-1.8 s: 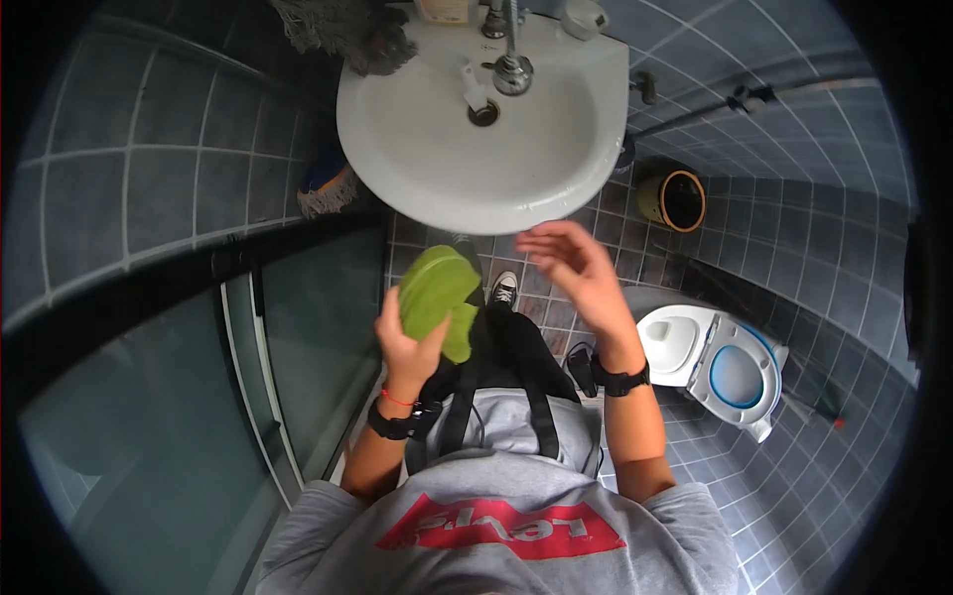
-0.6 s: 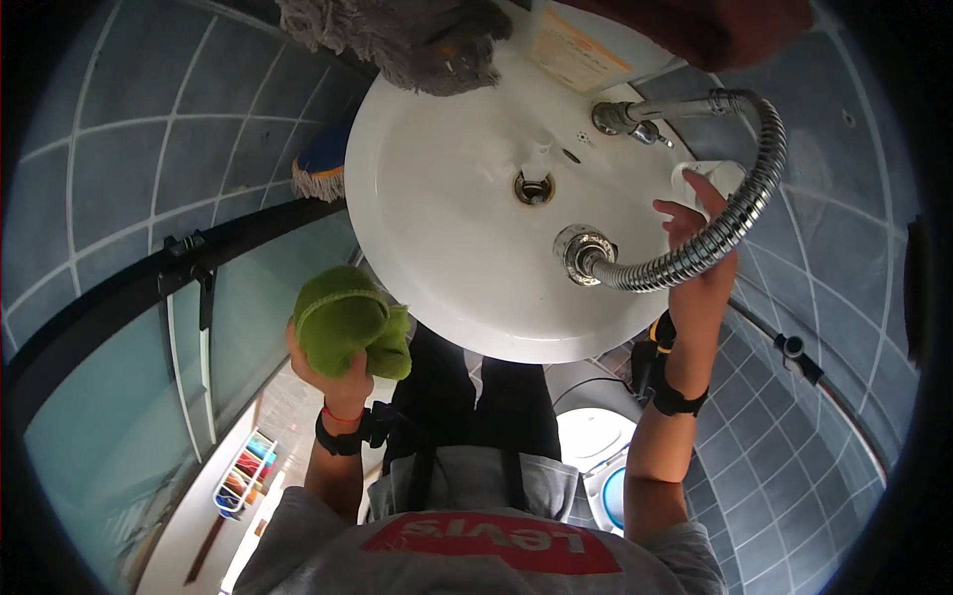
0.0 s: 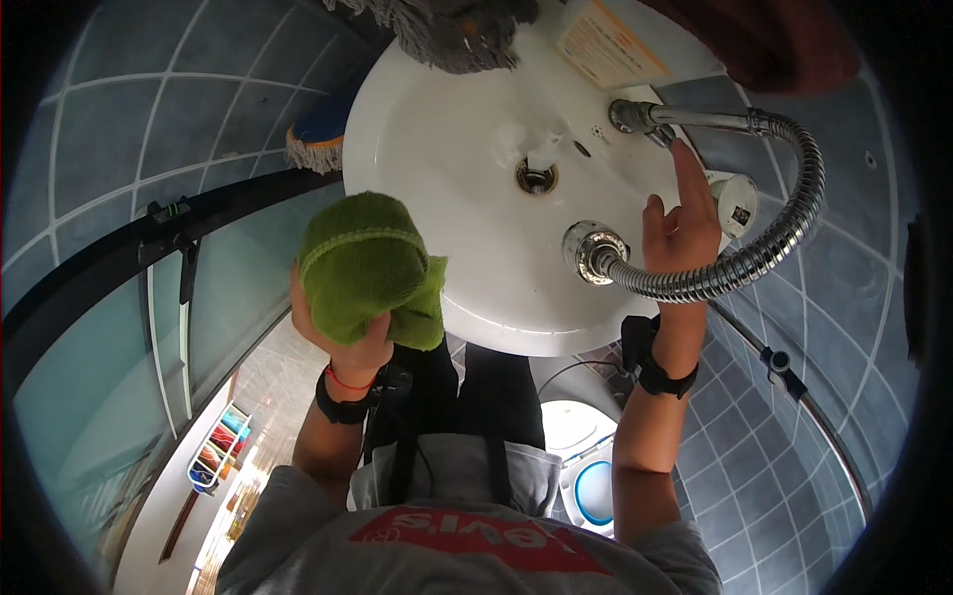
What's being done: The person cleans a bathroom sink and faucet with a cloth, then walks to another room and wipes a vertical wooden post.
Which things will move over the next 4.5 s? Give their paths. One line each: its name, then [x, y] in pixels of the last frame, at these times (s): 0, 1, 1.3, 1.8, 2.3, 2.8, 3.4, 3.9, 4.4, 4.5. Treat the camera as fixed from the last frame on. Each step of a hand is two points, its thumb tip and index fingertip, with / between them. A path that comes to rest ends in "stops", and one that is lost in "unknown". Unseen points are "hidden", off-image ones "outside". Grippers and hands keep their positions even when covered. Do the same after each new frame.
green cloth: [369, 271] [541, 236] [548, 242] [552, 261] [554, 247] [552, 226] [552, 243] [556, 254] [566, 229] [556, 228]
left hand: [380, 293]/[322, 248] [542, 269]/[534, 220] [566, 263]/[569, 203] [574, 243]/[578, 222] [567, 240]/[593, 209] [573, 223]/[558, 202] [535, 200]/[541, 188] [563, 207]/[557, 213] [573, 248]/[575, 204] [570, 233]/[563, 202]
right hand: [659, 202]/[683, 143] [572, 248]/[574, 219] [609, 249]/[606, 230] [594, 234]/[602, 222] [603, 249]/[580, 228] [570, 226]/[580, 226] [609, 256]/[592, 239] [585, 247]/[573, 235] [610, 225]/[583, 211] [598, 225]/[566, 211]

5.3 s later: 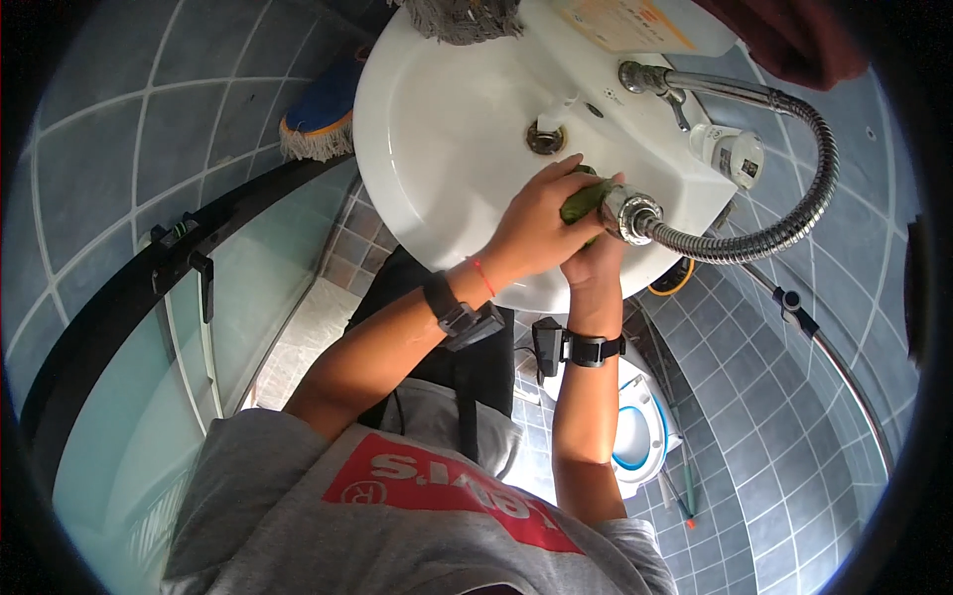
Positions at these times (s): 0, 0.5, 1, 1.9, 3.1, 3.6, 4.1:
green cloth: [585, 198] [591, 191] [596, 203] [599, 190] [600, 205] [598, 197] [595, 219]
left hand: [598, 220]/[598, 182] [603, 200]/[588, 184] [606, 224]/[601, 168] [600, 206]/[600, 158] [600, 168]/[588, 173] [615, 194]/[610, 176] [580, 166]/[585, 200]
right hand: [619, 183]/[586, 173] [610, 193]/[589, 185] [628, 191]/[591, 172] [630, 185]/[603, 171] [621, 194]/[598, 180] [624, 192]/[593, 174] [612, 205]/[594, 202]

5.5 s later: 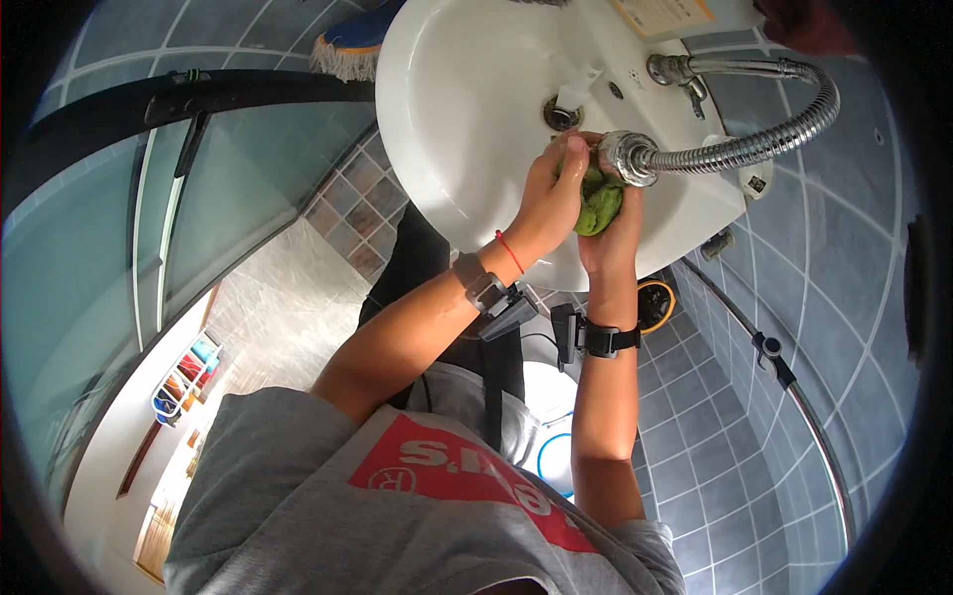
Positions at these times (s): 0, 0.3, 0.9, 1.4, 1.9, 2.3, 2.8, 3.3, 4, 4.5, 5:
green cloth: [597, 202] [590, 203] [585, 187] [599, 197] [587, 208] [591, 179] [594, 209] [595, 192] [593, 176] [590, 178] [591, 188]
left hand: [580, 138]/[600, 152] [579, 157]/[593, 148] [614, 181]/[605, 154] [598, 157]/[599, 138] [607, 159]/[598, 159] [575, 136]/[582, 132] [598, 138]/[596, 161] [605, 164]/[602, 138] [595, 138]/[603, 127] [588, 128]/[600, 142] [605, 156]/[608, 151]
right hand: [626, 168]/[606, 147] [614, 165]/[601, 148] [605, 162]/[599, 150] [637, 165]/[597, 144] [606, 173]/[585, 163] [622, 166]/[614, 150] [631, 172]/[605, 166] [623, 171]/[600, 155] [626, 157]/[615, 146] [612, 173]/[601, 159] [605, 164]/[594, 155]

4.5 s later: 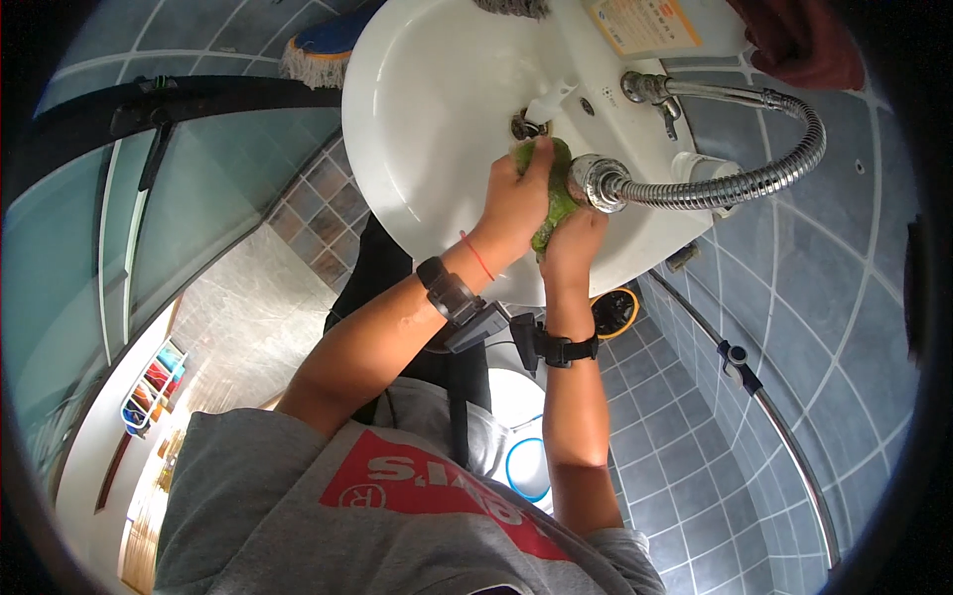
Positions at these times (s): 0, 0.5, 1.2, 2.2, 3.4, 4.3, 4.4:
green cloth: [552, 193] [553, 204] [544, 190] [561, 192] [474, 143] [460, 163] [454, 166]
left hand: [553, 144]/[564, 158] [569, 173]/[572, 166] [527, 145]/[550, 162] [544, 134]/[566, 166] [458, 85]/[478, 110] [469, 90]/[492, 107] [468, 89]/[490, 110]
right hand: [575, 187]/[564, 173] [568, 179]/[557, 169] [570, 182]/[563, 183] [594, 194]/[580, 184] [676, 142]/[682, 137] [600, 239]/[608, 236] [573, 261]/[576, 260]

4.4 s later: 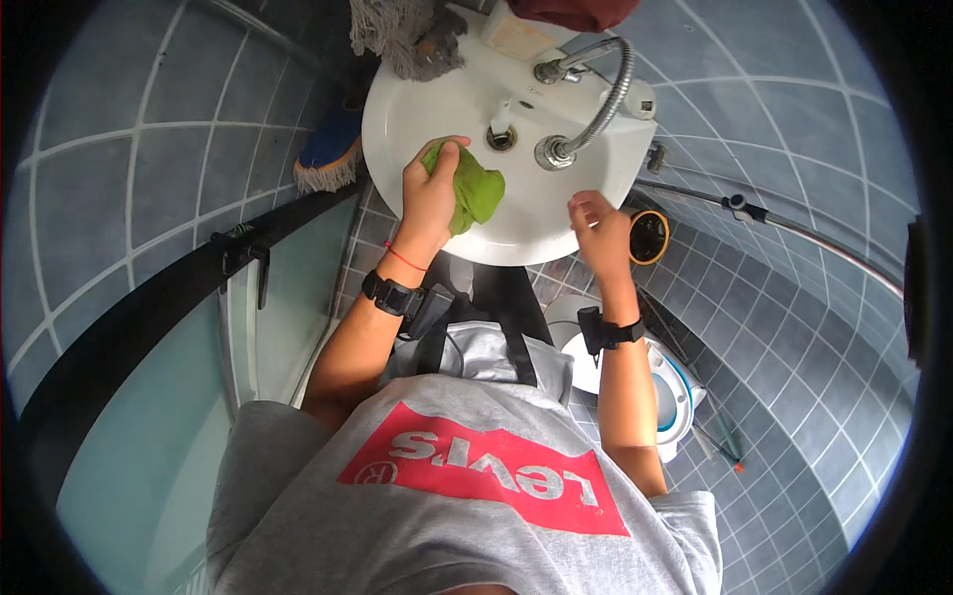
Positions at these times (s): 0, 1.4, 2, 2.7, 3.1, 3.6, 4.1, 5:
green cloth: [471, 187] [556, 202] [567, 206] [541, 189] [513, 214] [554, 212] [534, 216] [532, 211]
left hand: [453, 142]/[471, 146] [526, 151]/[551, 138] [542, 210]/[537, 152] [563, 205]/[548, 178] [543, 191]/[534, 170] [508, 243]/[504, 208] [535, 232]/[542, 204] [506, 226]/[508, 194]
right hand: [573, 204]/[575, 203] [540, 238]/[576, 181] [595, 219]/[607, 206] [542, 250]/[566, 180] [534, 203]/[542, 164] [627, 203]/[598, 201] [557, 251]/[584, 195] [575, 226]/[585, 187]

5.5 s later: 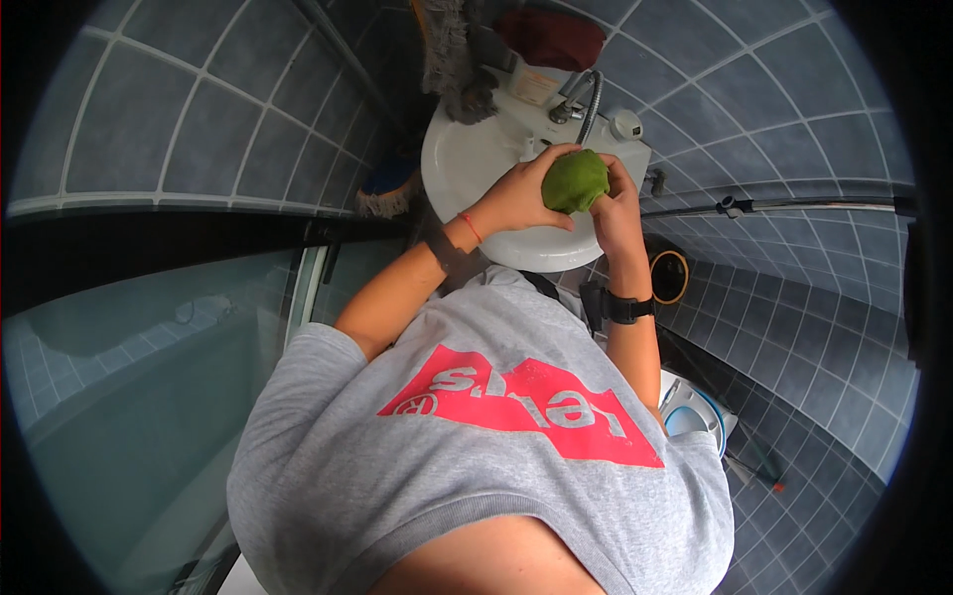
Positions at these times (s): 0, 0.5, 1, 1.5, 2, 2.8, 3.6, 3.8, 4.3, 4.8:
green cloth: [575, 180] [554, 220] [544, 221] [512, 223] [532, 208] [537, 231] [525, 206] [528, 209] [534, 222] [532, 207]
left hand: [575, 222]/[577, 156] [536, 210]/[548, 198] [531, 219]/[528, 210] [526, 213]/[529, 208] [518, 227]/[513, 218] [519, 219]/[527, 203] [522, 225]/[522, 211] [519, 217]/[521, 202] [518, 207]/[529, 194] [532, 223]/[521, 219]
right hand: [583, 190]/[587, 161] [569, 199]/[550, 201] [535, 231]/[543, 231] [540, 204]/[543, 199] [547, 217]/[551, 200] [517, 229]/[523, 226] [534, 208]/[537, 203] [526, 221]/[535, 200] [525, 227]/[514, 221] [541, 211]/[544, 203]

